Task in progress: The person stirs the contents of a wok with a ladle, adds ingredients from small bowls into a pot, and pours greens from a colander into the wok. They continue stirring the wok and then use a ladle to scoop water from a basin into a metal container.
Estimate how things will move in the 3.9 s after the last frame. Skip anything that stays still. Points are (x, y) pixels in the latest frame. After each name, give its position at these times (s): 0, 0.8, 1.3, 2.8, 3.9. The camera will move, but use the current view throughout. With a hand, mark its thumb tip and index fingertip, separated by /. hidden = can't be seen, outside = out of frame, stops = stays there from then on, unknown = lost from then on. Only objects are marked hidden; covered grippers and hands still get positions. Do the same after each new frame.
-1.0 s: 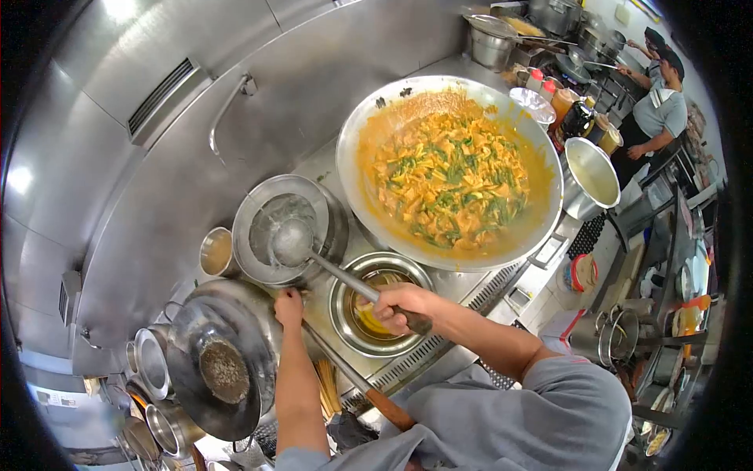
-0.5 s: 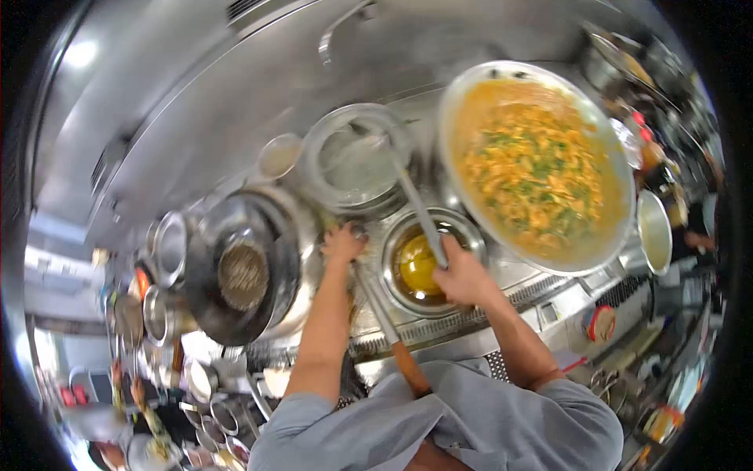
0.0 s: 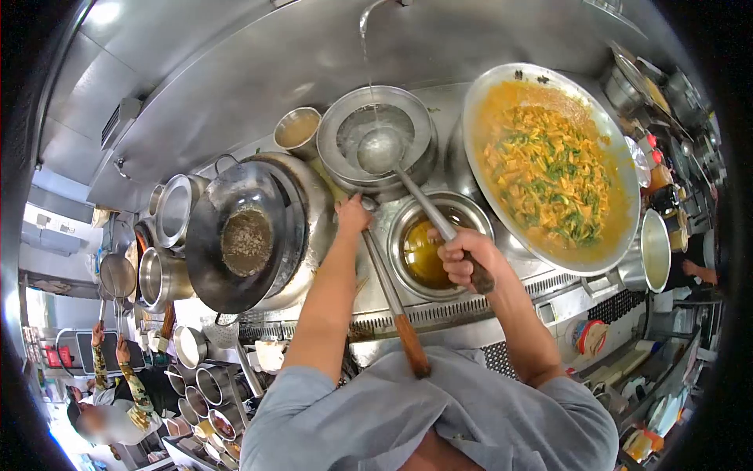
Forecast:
steel ladle with dark brown handle: (421, 201) (469, 271) stops
steel ladle with orange wooden handle: (387, 285) (378, 306) (386, 459) (657, 260) (681, 252)
left hand: (367, 214)/(360, 198) (347, 223)/(345, 226) (306, 257)/(310, 249) (549, 352)/(542, 350) (576, 305)/(578, 305)
right hand: (449, 245)/(434, 235) (435, 351)/(426, 338) (400, 412)/(404, 385) (658, 303)/(664, 287) (659, 222)/(657, 217)

